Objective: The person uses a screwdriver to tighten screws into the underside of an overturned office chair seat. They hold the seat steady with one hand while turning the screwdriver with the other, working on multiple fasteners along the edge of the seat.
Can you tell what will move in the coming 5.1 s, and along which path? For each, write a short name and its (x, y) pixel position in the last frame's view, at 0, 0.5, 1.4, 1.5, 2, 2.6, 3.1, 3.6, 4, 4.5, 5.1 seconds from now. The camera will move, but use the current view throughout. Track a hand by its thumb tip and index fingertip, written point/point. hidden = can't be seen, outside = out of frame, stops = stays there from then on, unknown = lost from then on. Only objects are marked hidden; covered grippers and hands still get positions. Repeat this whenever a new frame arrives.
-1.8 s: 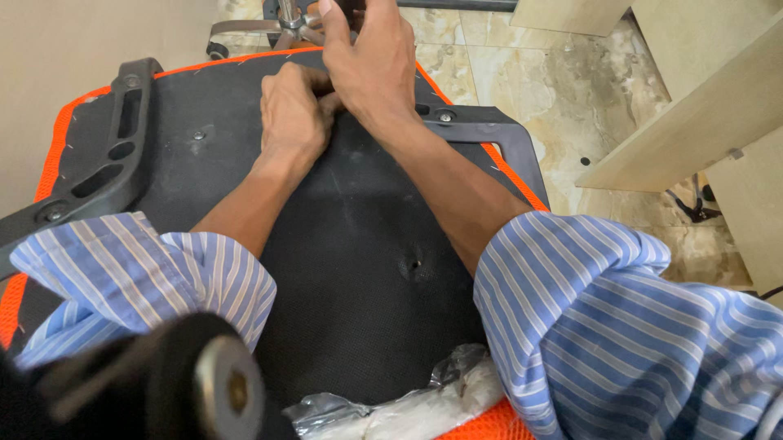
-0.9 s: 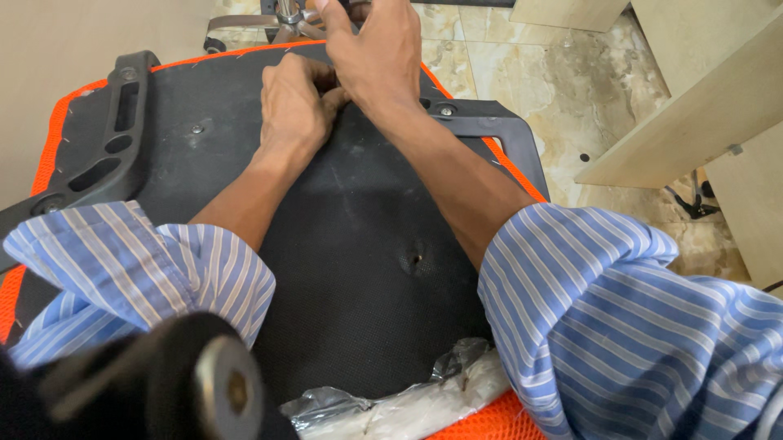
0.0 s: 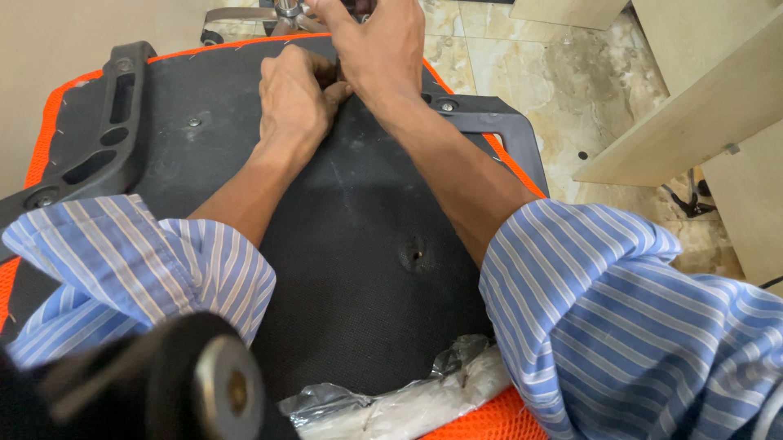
large screwdriver with red and black handle: (356, 7) (355, 10) (357, 10) (355, 11) (353, 13) outside outside (355, 2) outside outside outside
right hand: (319, 0)/(353, 15) (306, 7)/(343, 12) (324, 6)/(335, 18) outside/(335, 5) (309, 6)/(330, 6) outside outside outside (314, 4)/outside outside outside

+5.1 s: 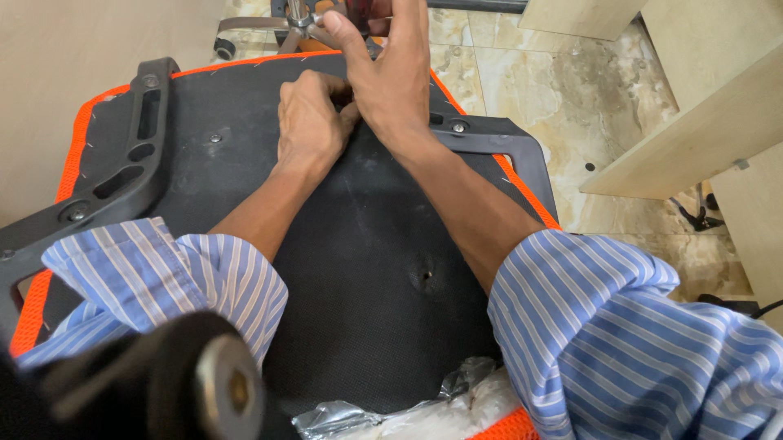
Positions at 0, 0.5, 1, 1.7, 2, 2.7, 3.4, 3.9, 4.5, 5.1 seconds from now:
large screwdriver with red and black handle: (360, 22) (363, 19) (349, 12) (340, 16) (359, 18) (341, 25) (349, 15) (351, 12) (346, 17) (351, 19)
left hand: (358, 104)/(352, 90) (358, 104)/(352, 94) (353, 105)/(349, 89) (342, 98)/(335, 92) (349, 103)/(346, 89) (354, 97)/(344, 89) (355, 102)/(350, 88) (350, 106)/(344, 94) (354, 105)/(344, 87) (351, 107)/(344, 87)
right hand: (337, 23)/outside (335, 12)/outside (322, 22)/outside (310, 17)/outside (335, 15)/outside (305, 28)/outside (330, 12)/outside (331, 10)/outside (324, 19)/outside (329, 14)/outside

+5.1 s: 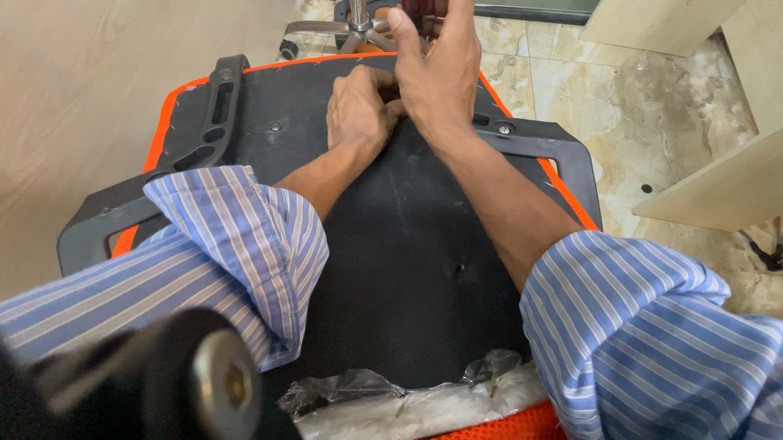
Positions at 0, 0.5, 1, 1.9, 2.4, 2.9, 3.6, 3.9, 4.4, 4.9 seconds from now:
large screwdriver with red and black handle: (414, 18) (426, 34) (414, 17) (413, 15) (422, 14) (437, 14) (423, 12) (426, 7) (427, 11) (416, 14)
right hand: (392, 13)/outside (387, 23)/(427, 6) (391, 15)/(422, 6) (383, 5)/outside (404, 5)/outside outside (398, 14)/outside (408, 7)/outside (408, 8)/outside (402, 16)/outside

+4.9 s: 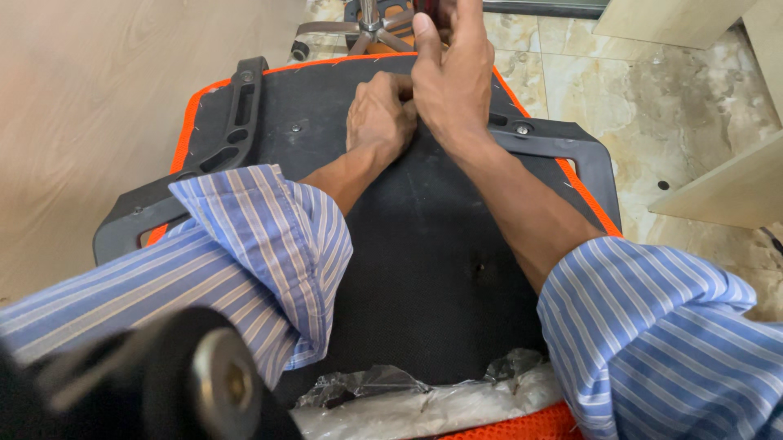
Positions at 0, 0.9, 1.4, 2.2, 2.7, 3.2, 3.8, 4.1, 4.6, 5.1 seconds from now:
large screwdriver with red and black handle: (431, 15) (431, 21) (431, 11) (435, 21) (434, 24) (441, 21) (445, 10) (448, 10) (442, 7) (441, 12)
right hand: (416, 17)/outside (410, 21)/(438, 7) (418, 12)/outside (408, 19)/outside (412, 17)/outside (417, 11)/outside (425, 4)/outside (430, 2)/outside (430, 11)/outside (417, 7)/outside

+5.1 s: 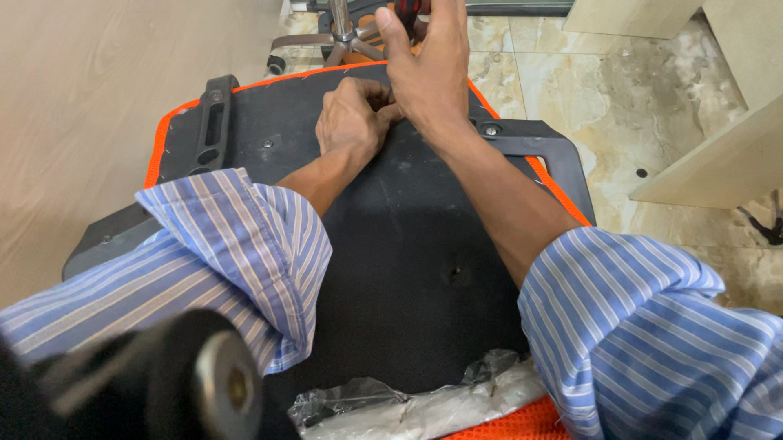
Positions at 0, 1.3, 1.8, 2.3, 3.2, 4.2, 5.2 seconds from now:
large screwdriver with red and black handle: (407, 21) (398, 25) (404, 25) (409, 22) (400, 6) (410, 12) (407, 21)
right hand: (384, 18)/outside (375, 21)/outside (381, 27)/(418, 0) (379, 20)/outside (385, 11)/outside (393, 14)/outside (379, 9)/outside

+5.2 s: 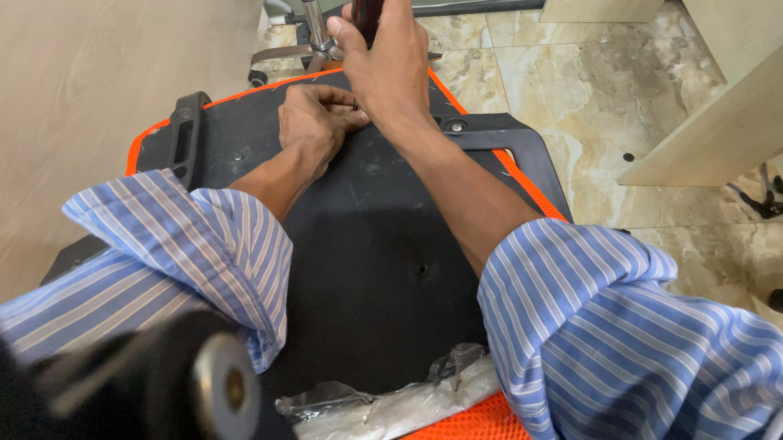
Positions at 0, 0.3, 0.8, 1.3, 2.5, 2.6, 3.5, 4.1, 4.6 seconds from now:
large screwdriver with red and black handle: (365, 29) (363, 22) (357, 21) (344, 31) (349, 29) (361, 30) (362, 22) (367, 27) (366, 14)
left hand: (365, 115)/(355, 104) (366, 119)/(356, 103) (368, 121)/(356, 108) (362, 99)/(352, 102) (364, 111)/(360, 107) (359, 113)/(355, 114) (369, 112)/(357, 105) stops
right hand: (335, 20)/(365, 3) (342, 19)/(369, 5) (337, 19)/outside (321, 31)/(353, 4) (329, 27)/outside (340, 32)/outside (327, 21)/outside (314, 20)/outside (343, 4)/outside

